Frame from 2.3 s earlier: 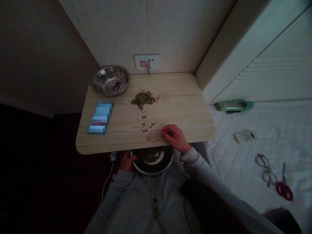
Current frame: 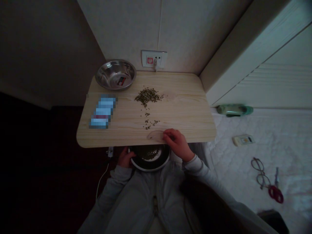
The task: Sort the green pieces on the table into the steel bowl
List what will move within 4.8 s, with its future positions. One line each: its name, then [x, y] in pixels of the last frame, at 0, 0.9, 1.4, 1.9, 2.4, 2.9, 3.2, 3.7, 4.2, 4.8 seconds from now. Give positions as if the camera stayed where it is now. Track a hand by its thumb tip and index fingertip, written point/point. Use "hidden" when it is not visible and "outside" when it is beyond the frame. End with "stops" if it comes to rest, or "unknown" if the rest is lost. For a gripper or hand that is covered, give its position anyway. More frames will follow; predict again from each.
clear plastic scraper: [156, 135] [154, 137] [153, 138] [153, 139] [152, 139] [152, 140] [152, 140] [154, 120] [154, 123] [151, 131]
right hand: [165, 137]/[163, 135] [164, 138]/[162, 136] [163, 139]/[161, 137] [162, 140]/[160, 139] [162, 140]/[160, 138] [162, 140]/[159, 139] [162, 141]/[160, 139] [164, 122]/[162, 120] [163, 124]/[160, 122] [160, 129]/[157, 127]

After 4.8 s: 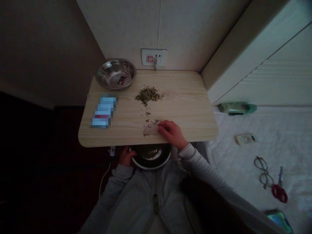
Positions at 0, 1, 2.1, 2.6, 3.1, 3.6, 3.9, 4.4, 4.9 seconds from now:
clear plastic scraper: [151, 130] [151, 133] [150, 134] [151, 133] [150, 136] stops
right hand: [160, 128]/[158, 126] [160, 132]/[158, 130] [159, 133]/[158, 131] [159, 132]/[158, 130] [158, 134]/[157, 133] stops

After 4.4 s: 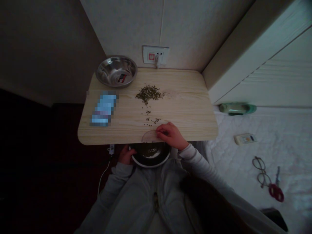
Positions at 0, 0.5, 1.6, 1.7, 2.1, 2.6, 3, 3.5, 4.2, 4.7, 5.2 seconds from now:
clear plastic scraper: [150, 136] [151, 137] [159, 120] [159, 121] [158, 124] [160, 123] [160, 125] [160, 124] [170, 131] [165, 140] [149, 126]
right hand: [158, 134]/[156, 133] [158, 135]/[157, 134] [168, 122]/[168, 120] [168, 122]/[167, 121] [167, 124]/[166, 123] [169, 124]/[167, 123] [169, 125]/[168, 126] [170, 125]/[169, 125] [179, 132]/[178, 131] [174, 140]/[173, 139] [158, 127]/[157, 124]

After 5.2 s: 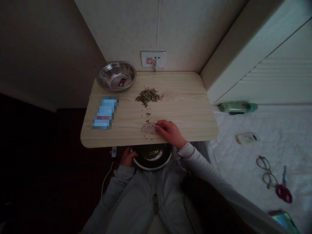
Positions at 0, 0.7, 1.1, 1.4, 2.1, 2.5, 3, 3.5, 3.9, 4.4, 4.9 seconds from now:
clear plastic scraper: [149, 128] [149, 136] [148, 140] [148, 135] [160, 118] [163, 121] [162, 123] [162, 124] [162, 123] [161, 127] [162, 127]
right hand: [158, 128]/[156, 126] [157, 135]/[155, 133] [155, 138]/[155, 136] [158, 133]/[156, 132] [171, 120]/[167, 117] [172, 122]/[168, 119] [172, 122]/[168, 120] stops

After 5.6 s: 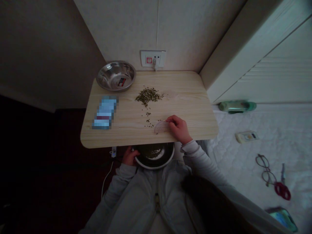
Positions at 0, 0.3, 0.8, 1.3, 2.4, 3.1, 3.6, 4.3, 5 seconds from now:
clear plastic scraper: [161, 127] [161, 127] [161, 127] [160, 131] [158, 137] [159, 124] [163, 103] [148, 108] [145, 115]
right hand: [171, 124]/[167, 123] [170, 124]/[166, 123] [170, 124]/[166, 123] [170, 129]/[166, 127] [168, 134]/[163, 132] [170, 127]/[166, 124] [171, 107]/[169, 103] [158, 110]/[155, 107] [155, 115]/[152, 113]

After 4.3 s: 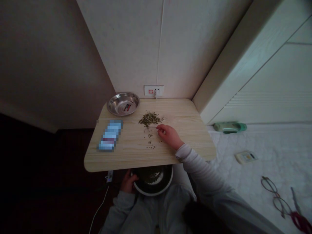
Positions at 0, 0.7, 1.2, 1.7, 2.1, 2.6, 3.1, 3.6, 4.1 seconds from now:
clear plastic scraper: [151, 130] [148, 136] [149, 144] [152, 143] [148, 150] [145, 153] [145, 159] [147, 161] [168, 136]
small batch of green beans: [150, 141] [150, 142] [151, 147] stops
right hand: [160, 131]/[156, 129] [157, 137]/[154, 134] [158, 142]/[154, 141] [161, 144]/[157, 141] [158, 151]/[155, 148] [155, 153]/[151, 150] [155, 157]/[150, 154] [157, 158]/[152, 156] [177, 140]/[175, 136]

